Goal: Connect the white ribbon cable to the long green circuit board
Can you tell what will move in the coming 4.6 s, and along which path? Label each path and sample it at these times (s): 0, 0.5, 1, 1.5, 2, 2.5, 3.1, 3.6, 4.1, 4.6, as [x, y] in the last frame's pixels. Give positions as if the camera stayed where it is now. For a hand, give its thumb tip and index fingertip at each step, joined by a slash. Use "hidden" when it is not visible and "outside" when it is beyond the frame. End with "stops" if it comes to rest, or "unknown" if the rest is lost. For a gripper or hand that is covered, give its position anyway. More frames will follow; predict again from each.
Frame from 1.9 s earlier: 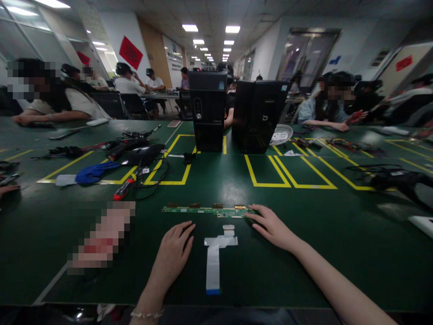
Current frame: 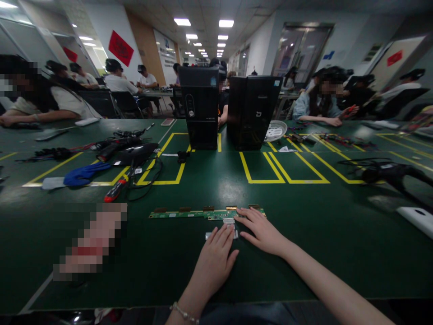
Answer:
long green circuit board: [206, 214] [207, 214] [206, 214] [207, 214] [206, 214] [206, 214] [207, 215] [207, 213] [208, 213] [264, 203]
white ribbon cable: [229, 225] [229, 224] [229, 224] [229, 224] [219, 258] [218, 258] [216, 247] [216, 247] [216, 247] [260, 223]
left hand: [235, 250]/[237, 231] [235, 249]/[237, 231] [234, 248]/[236, 231] [235, 248]/[237, 230] [230, 243]/[237, 229] [232, 243]/[237, 230] [180, 241]/[184, 229] stops
right hand: [242, 234]/[234, 219] [242, 234]/[234, 219] [242, 235]/[234, 219] [242, 235]/[234, 219] [242, 235]/[234, 219] [243, 235]/[234, 219] [243, 233]/[234, 217] [238, 244]/[227, 226] [240, 245]/[228, 225] [281, 241]/[277, 218]

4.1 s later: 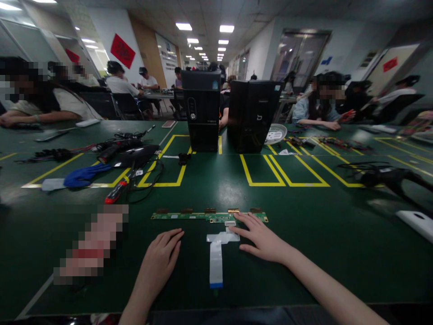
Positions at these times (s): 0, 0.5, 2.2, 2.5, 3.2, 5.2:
long green circuit board: [209, 216] [265, 206] hidden [358, 201] [362, 206] [362, 206]
white ribbon cable: [217, 250] [260, 226] hidden [347, 213] [354, 228] [217, 246]
right hand: [241, 249]/[229, 228] [283, 245]/[278, 222] unknown

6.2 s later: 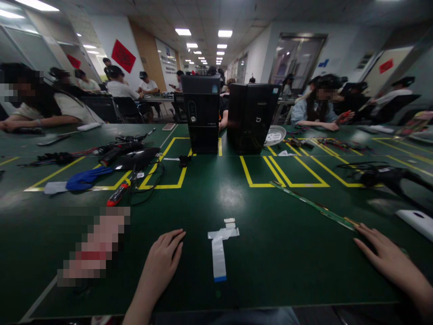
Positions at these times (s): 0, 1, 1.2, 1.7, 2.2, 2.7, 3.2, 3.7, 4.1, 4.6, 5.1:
long green circuit board: [319, 209] [209, 212] [208, 213] [209, 214] [208, 214] [208, 214] [208, 214] [209, 214] [209, 214] hidden hidden
white ribbon cable: [219, 246] [219, 246] [219, 246] [227, 232] [229, 227] stops
left hand: [181, 244]/[185, 233] [181, 243]/[186, 233] [180, 243]/[186, 234] [230, 251]/[236, 238] [238, 248]/[237, 231] [237, 248]/[237, 231] [236, 245]/[236, 230] [231, 240]/[236, 229] [230, 240]/[236, 228] [235, 244]/[237, 229] [233, 246]/[236, 230]
right hand: [355, 240]/[352, 227] [239, 226]/[236, 211] [238, 229]/[235, 210] [244, 230]/[236, 216] [242, 230]/[234, 216] [242, 233]/[235, 217] [242, 235]/[235, 217] stops

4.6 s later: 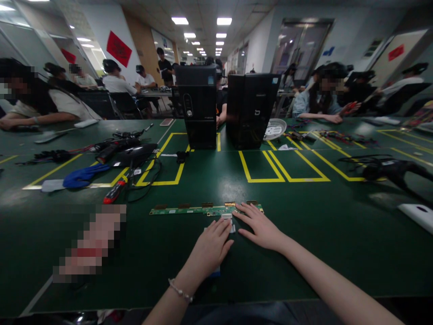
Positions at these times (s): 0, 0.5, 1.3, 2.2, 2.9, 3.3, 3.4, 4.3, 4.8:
long green circuit board: hidden hidden [205, 210] [205, 211] [204, 211] [203, 210] [203, 210] [248, 206] [301, 202]
white ribbon cable: [229, 222] [229, 223] [229, 224] [229, 223] [214, 241] [214, 241] [215, 241] [248, 232] [293, 215]
left hand: [231, 240]/[234, 225] [230, 242]/[233, 225] [231, 240]/[234, 225] [230, 238]/[235, 224] [186, 239]/[189, 224] stops

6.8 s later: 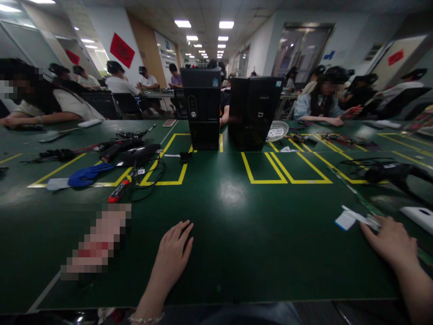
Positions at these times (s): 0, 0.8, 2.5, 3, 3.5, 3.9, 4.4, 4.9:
long green circuit board: [362, 200] [362, 200] [345, 214] [310, 211] [272, 207] [241, 204] [210, 210] [209, 211]
white ribbon cable: [350, 218] [234, 241] [215, 249] stops
right hand: [364, 219]/[375, 218] [249, 248]/[238, 234] [392, 254]/[387, 237] unknown

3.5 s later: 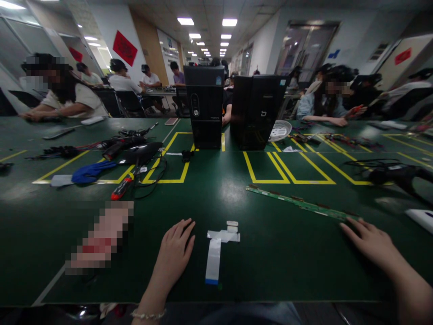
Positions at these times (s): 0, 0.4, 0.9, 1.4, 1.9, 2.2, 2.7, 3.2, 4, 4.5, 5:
long green circuit board: [275, 207] [243, 204] [212, 209] stops
white ribbon cable: [216, 248] [216, 248] [216, 248] [216, 248] [217, 247] [231, 228] [231, 222] stops
left hand: [192, 236]/[195, 223] [192, 236]/[195, 223] [191, 236]/[195, 223] [192, 236]/[195, 223] [211, 243]/[217, 230] [236, 250]/[240, 234] [238, 243]/[238, 227] stops

